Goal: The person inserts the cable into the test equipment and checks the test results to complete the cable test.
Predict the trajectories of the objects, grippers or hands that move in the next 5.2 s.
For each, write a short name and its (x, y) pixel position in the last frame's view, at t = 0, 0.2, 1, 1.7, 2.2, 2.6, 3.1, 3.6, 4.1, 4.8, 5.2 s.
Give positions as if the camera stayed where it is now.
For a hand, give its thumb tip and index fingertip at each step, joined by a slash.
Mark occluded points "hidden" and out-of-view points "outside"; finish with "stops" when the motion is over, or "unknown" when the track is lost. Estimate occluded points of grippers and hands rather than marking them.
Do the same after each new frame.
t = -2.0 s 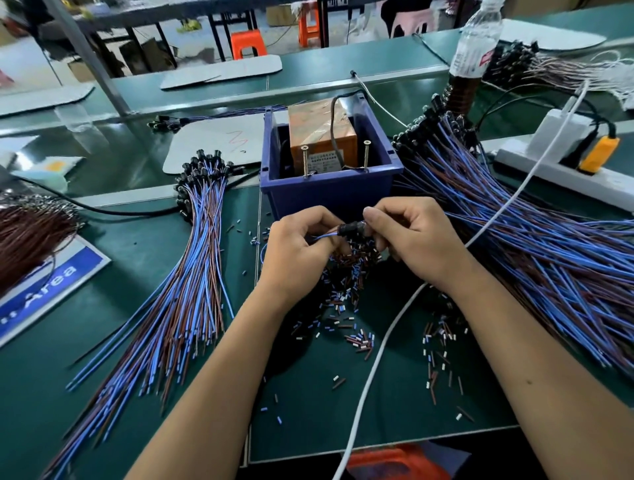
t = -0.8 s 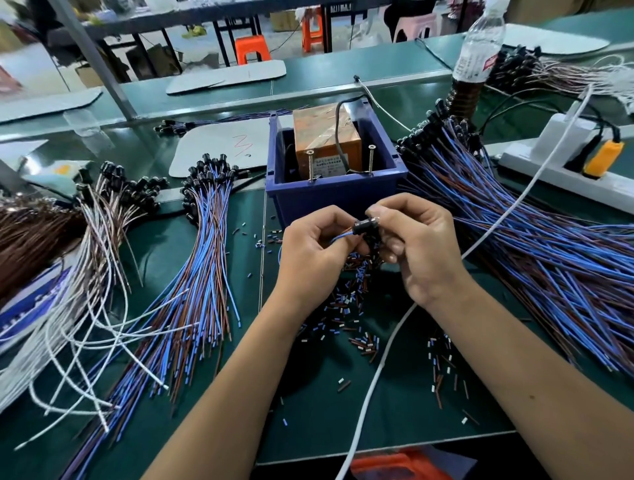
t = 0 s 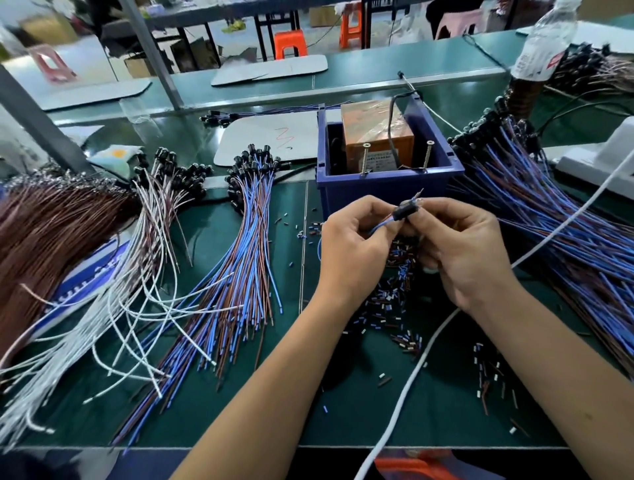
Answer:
blue and brown cable with black lamp socket: (398, 214) (401, 216) (361, 243) (365, 246) (386, 226) (614, 182) (626, 178) (574, 167) hidden hidden hidden
left hand: (393, 223)/(400, 222) (390, 220)/(400, 218) (341, 182)/(348, 181) (347, 184)/(353, 181) (391, 176)/(402, 179) (631, 188)/outside (621, 189)/outside (542, 118)/(541, 146) (575, 173)/(527, 208) (255, 211)/(231, 208) (235, 193)/(233, 201)
right hand: (415, 209)/(406, 207) (419, 203)/(418, 202) (451, 171)/(442, 163) (449, 170)/(440, 160) (481, 181)/(477, 168) outside outside (610, 196)/(612, 198) (570, 205)/(577, 204) (290, 270)/(295, 258) (287, 274)/(294, 264)

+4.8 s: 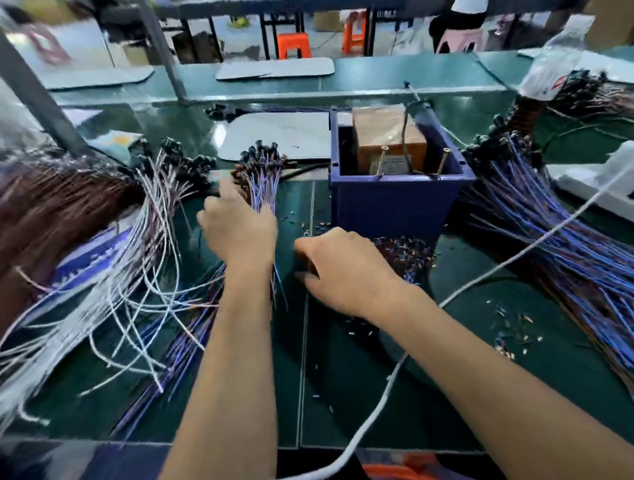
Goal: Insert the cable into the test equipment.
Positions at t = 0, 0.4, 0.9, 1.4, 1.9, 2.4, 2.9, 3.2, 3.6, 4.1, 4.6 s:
blue and brown cable with black lamp socket: hidden (250, 196) (246, 153) (303, 201) (334, 212) (352, 230) (350, 209) (372, 260) (441, 209) (412, 199) (418, 204)
left hand: (262, 207)/(237, 203) (244, 187)/(240, 195) (245, 170)/(261, 177) (246, 153)/(267, 178) (199, 166)/(226, 183) (257, 157)/(271, 180) (240, 167)/(259, 170) (357, 153)/(376, 181) (431, 213)/(427, 214) (406, 214)/(408, 216) (404, 218)/(408, 223)
right hand: (297, 268)/(302, 257) (293, 272)/(300, 262) (296, 269)/(301, 261) (315, 228)/(312, 230) (431, 220)/(426, 229) (459, 196)/(463, 216) (471, 189)/(469, 210) (427, 212)/(436, 231) (432, 207)/(435, 225) (440, 205)/(430, 223) (443, 205)/(443, 212)

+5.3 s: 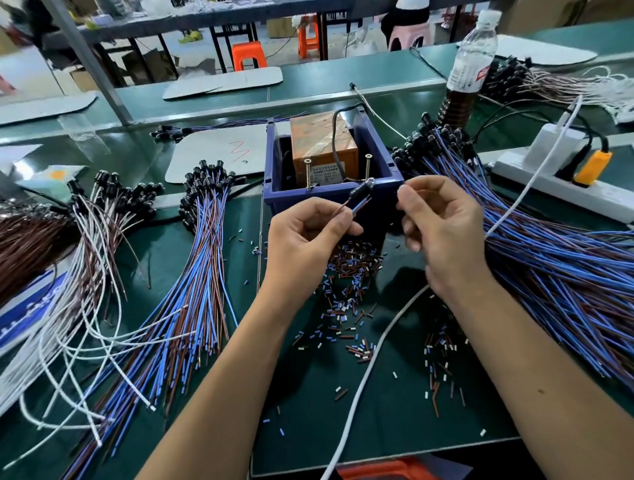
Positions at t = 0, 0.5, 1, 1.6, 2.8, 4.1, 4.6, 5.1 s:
blue and brown cable with black lamp socket: (353, 201) (357, 204) (314, 247) (320, 259) (588, 324) hidden hidden hidden
left hand: (347, 217)/(350, 220) (354, 215)/(356, 216) (286, 190)/(289, 190) (290, 200)/(300, 197) (569, 227)/(589, 242) (453, 210)/(465, 219) (220, 229)/(198, 229) (174, 208)/(177, 213)
right hand: (403, 189)/(407, 192) (371, 205)/(369, 209) (401, 184)/(395, 182) (380, 179)/(374, 172) outside (507, 177)/(502, 177) (237, 277)/(240, 277) (230, 269)/(236, 274)

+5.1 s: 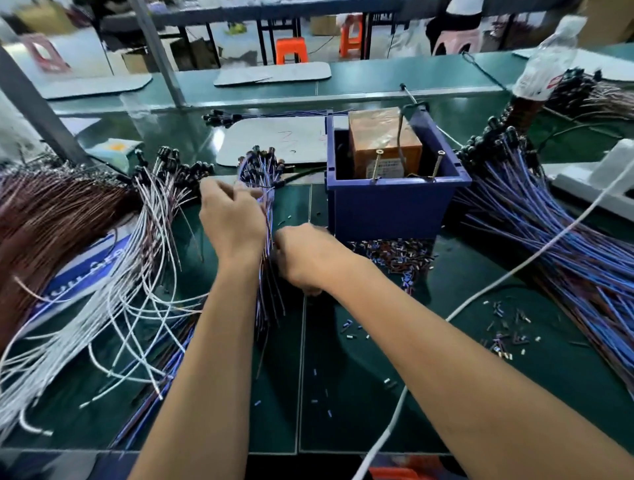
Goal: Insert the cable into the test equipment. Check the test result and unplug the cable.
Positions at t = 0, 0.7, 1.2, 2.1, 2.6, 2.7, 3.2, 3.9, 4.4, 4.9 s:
blue and brown cable with black lamp socket: hidden (257, 208) (243, 199) (276, 177) (300, 129) (308, 130) (320, 206) (405, 256) (397, 245) (395, 247)
left hand: (235, 186)/(238, 191) (240, 189)/(230, 194) (224, 157)/(223, 149) (195, 168)/(200, 170) (204, 147)/(249, 163) (226, 147)/(271, 166) (202, 163)/(209, 171) (413, 237)/(414, 231) (401, 226)/(398, 229) (394, 232)/(394, 242)
right hand: (280, 251)/(288, 257) (280, 222)/(274, 238) (248, 213)/(252, 204) (303, 184)/(289, 211) (354, 151)/(328, 159) (359, 148)/(333, 161) (424, 205)/(419, 215) (422, 229)/(427, 231) (427, 217)/(430, 230) (427, 216)/(432, 235)

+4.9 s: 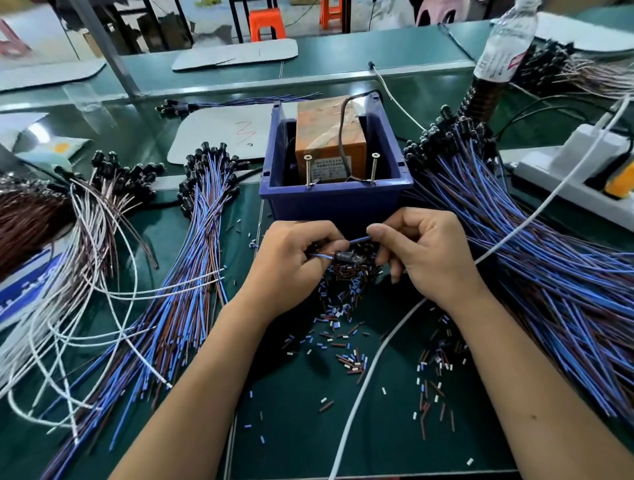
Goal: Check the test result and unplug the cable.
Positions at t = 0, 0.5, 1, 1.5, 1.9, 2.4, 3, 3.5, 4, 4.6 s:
blue and brown cable with black lamp socket: (339, 255) (344, 257) (332, 249) (343, 236) (322, 245) (317, 273) (318, 273) (335, 249) outside (557, 165)
left hand: (338, 239)/(338, 250) (340, 242)/(335, 255) (328, 235)/(327, 252) (332, 220)/(341, 227) (306, 201)/(304, 181) (281, 202)/(289, 190) (289, 202)/(297, 190) (309, 195)/(322, 186) outside (516, 108)/(539, 108)
right hand: (369, 222)/(377, 241) (382, 207)/(385, 226) (375, 210)/(370, 222) (368, 211)/(360, 218) (407, 187)/(404, 189) (400, 185)/(394, 170) (395, 187)/(390, 171) (424, 188)/(419, 175) outside (601, 196)/(590, 203)

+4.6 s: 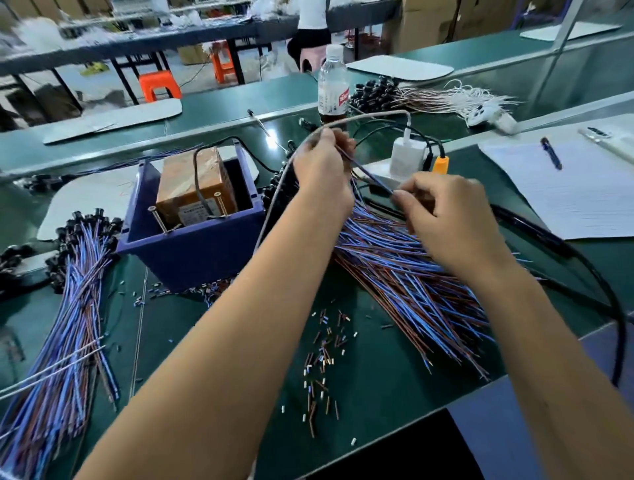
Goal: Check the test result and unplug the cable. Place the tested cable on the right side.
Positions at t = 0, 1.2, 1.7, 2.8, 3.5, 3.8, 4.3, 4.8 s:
blue and brown cable with black lamp socket: hidden hidden hidden (97, 260) (210, 264) (208, 274) (202, 271) (199, 272)
left hand: (330, 136)/(342, 134) outside (89, 299)/(65, 290) outside (208, 262)/(197, 284) (215, 269)/(207, 286) (209, 271)/(204, 289) (209, 260)/(213, 280)
right hand: (397, 191)/(395, 197) (73, 342)/(116, 337) (87, 343)/(112, 339) (215, 268)/(219, 294) (232, 262)/(233, 268) (229, 261)/(230, 271) (232, 256)/(240, 269) (219, 259)/(216, 259)

